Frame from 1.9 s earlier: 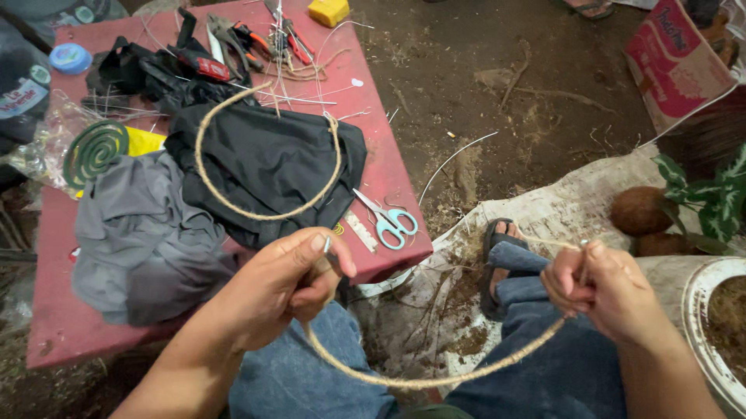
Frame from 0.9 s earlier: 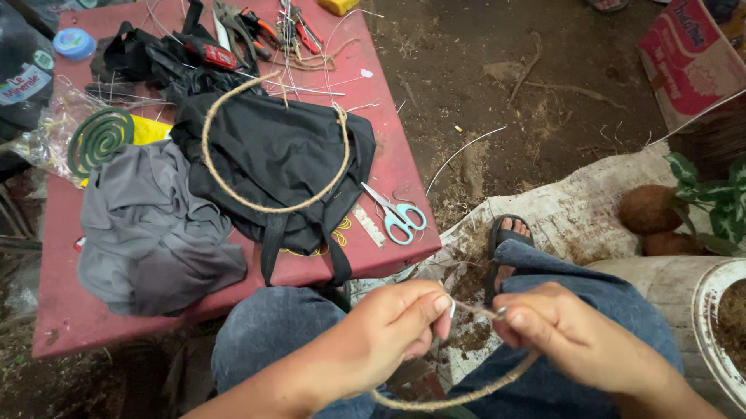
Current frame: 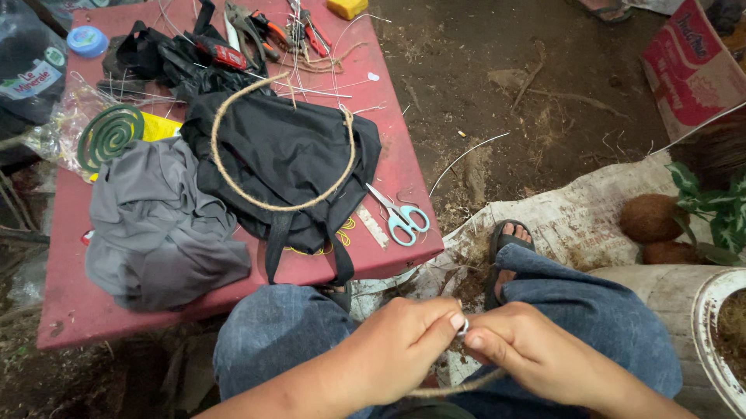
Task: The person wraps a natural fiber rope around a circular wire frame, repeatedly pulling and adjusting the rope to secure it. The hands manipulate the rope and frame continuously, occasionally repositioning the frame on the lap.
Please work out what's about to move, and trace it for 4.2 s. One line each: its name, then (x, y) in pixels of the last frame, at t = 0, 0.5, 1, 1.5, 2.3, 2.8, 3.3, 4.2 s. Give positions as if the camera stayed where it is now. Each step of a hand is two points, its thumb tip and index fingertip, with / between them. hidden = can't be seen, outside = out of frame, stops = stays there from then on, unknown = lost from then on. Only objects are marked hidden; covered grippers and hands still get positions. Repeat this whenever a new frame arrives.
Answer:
rope-wrapped wire hoop: (441, 392) (461, 346) (441, 381) (452, 412) (445, 414) (460, 374) (455, 289) (432, 334)
left hand: (462, 319)/(449, 335) (457, 322)/(444, 334) (454, 325)/(444, 360) (447, 326)/(446, 363) (440, 336)/(449, 367) (439, 347)/(462, 326) (452, 349)/(473, 351) (501, 410)/(497, 384)
right hand: (470, 336)/(489, 353) (476, 339)/(476, 352) (474, 347)/(483, 350) (469, 348)/(477, 349) (469, 357)/(474, 356) (535, 310)/(528, 320) (544, 254)/(550, 232) (510, 386)/(523, 370)

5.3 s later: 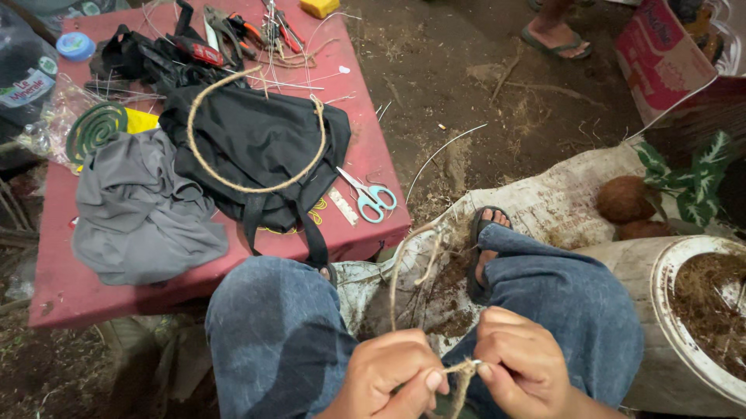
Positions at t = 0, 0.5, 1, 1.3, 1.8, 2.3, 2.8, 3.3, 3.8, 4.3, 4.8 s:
rope-wrapped wire hoop: (393, 303) (402, 294) (392, 316) (437, 318) (457, 318) (428, 308) (424, 315) (427, 320) (427, 321) (428, 321) (425, 314)
left hand: (435, 374)/(436, 388) (426, 347)/(443, 374) (432, 359)/(451, 383) (462, 399)/(448, 397) (435, 394)/(438, 417) (451, 372)/(456, 402) (465, 383)/(462, 414) (472, 372)/(474, 406) (459, 359)/(457, 387) (467, 359)/(472, 390) (461, 379)/(463, 402)
right hand: (482, 367)/(491, 371) (477, 349)/(488, 355) (466, 377)/(470, 349) (474, 386)/(474, 366) (490, 404)/(479, 404) (506, 402)/(491, 397) (505, 386)/(509, 373) (505, 375)/(522, 372) (497, 393)/(517, 389) (514, 398)/(503, 385) (520, 415)/(499, 418)

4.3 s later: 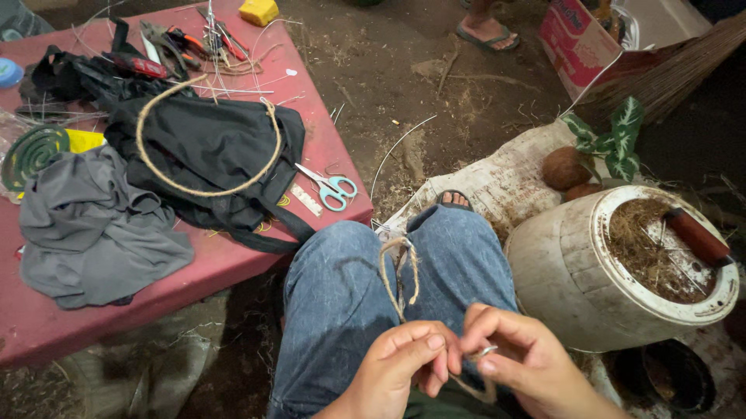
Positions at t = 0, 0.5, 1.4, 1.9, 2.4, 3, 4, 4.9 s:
rope-wrapped wire hoop: (397, 310) (393, 303) (388, 289) (389, 290) (391, 274) (380, 276) (401, 326) (269, 299)
left hand: (437, 339)/(446, 367) (432, 356)/(437, 378) (464, 387)/(461, 363) (440, 339)/(440, 341) (386, 306)/(406, 323) (371, 306)/(391, 337) (445, 388)/(428, 406) (412, 405)/(396, 412)
right hand: (483, 366)/(473, 357) (489, 380)/(474, 389) (472, 376)/(457, 382) (466, 391)/(453, 384) (437, 381)/(439, 396) (416, 381)/(398, 384) outside/(518, 408) (436, 409)/(440, 393)

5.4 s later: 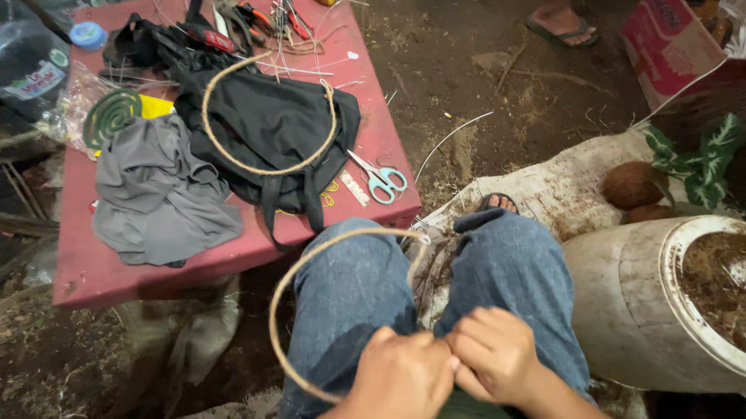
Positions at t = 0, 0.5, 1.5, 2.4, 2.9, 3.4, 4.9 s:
rope-wrapped wire hoop: (274, 314) (257, 322) (265, 345) (268, 361) (268, 373) (257, 378) (247, 377)
left hand: (453, 367)/(435, 371) (436, 350)/(421, 359) (438, 330)/(440, 370) (406, 301)/(438, 318) (428, 307)/(452, 298) (420, 308)/(440, 308) (427, 307)/(436, 309)
right hand: (449, 361)/(454, 346) (440, 339)/(442, 330) (453, 325)/(450, 320) (434, 363)/(439, 383) (519, 333)/(505, 353) (500, 297)/(505, 324) (445, 324)/(469, 329)

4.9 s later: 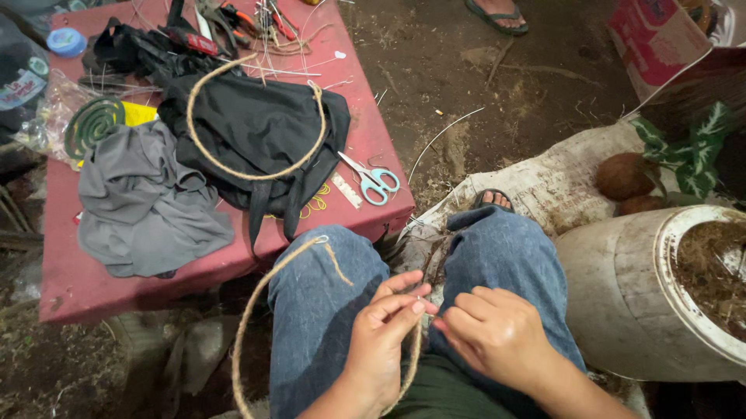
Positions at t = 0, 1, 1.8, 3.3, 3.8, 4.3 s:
rope-wrapped wire hoop: (238, 390) (246, 392) (244, 360) (268, 328) stops
left hand: (420, 309)/(430, 311) (426, 316)/(424, 330) (422, 347)/(428, 322) (427, 353)/(421, 355) (434, 339)/(426, 321) (439, 323)/(435, 316)
right hand: (438, 326)/(462, 330) (445, 330)/(459, 327) (452, 312)/(442, 296) (454, 316)/(438, 315) (455, 316)/(448, 320) (443, 325)/(440, 331)

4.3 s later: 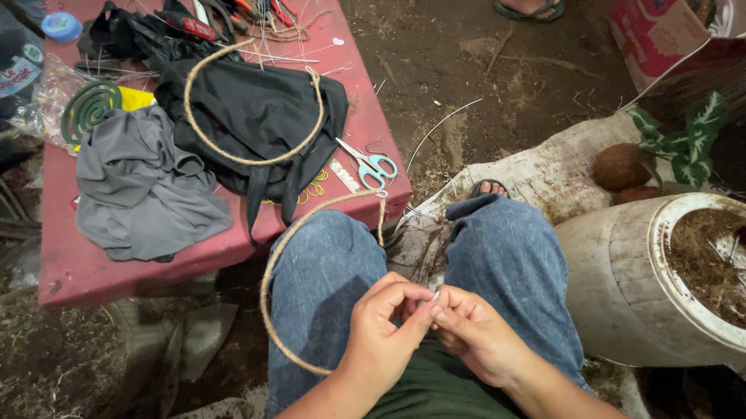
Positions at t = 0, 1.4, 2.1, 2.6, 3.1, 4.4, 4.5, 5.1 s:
rope-wrapped wire hoop: (265, 312) (259, 343) (263, 347) (259, 351) (247, 337) (254, 338) (254, 334) (278, 202)
left hand: (435, 307)/(432, 300) (421, 299)/(428, 320) (412, 293)/(425, 310) (413, 298)/(416, 299) (427, 330)/(429, 325) (436, 341)/(427, 337) (440, 344)/(425, 338) (420, 338)/(426, 327)
right hand: (439, 310)/(437, 316) (440, 322)/(443, 305) (437, 340)/(431, 329) (430, 315)/(429, 315) (429, 298)/(436, 296) (433, 311)/(434, 310) (438, 313)/(435, 315) (431, 314)/(427, 311)

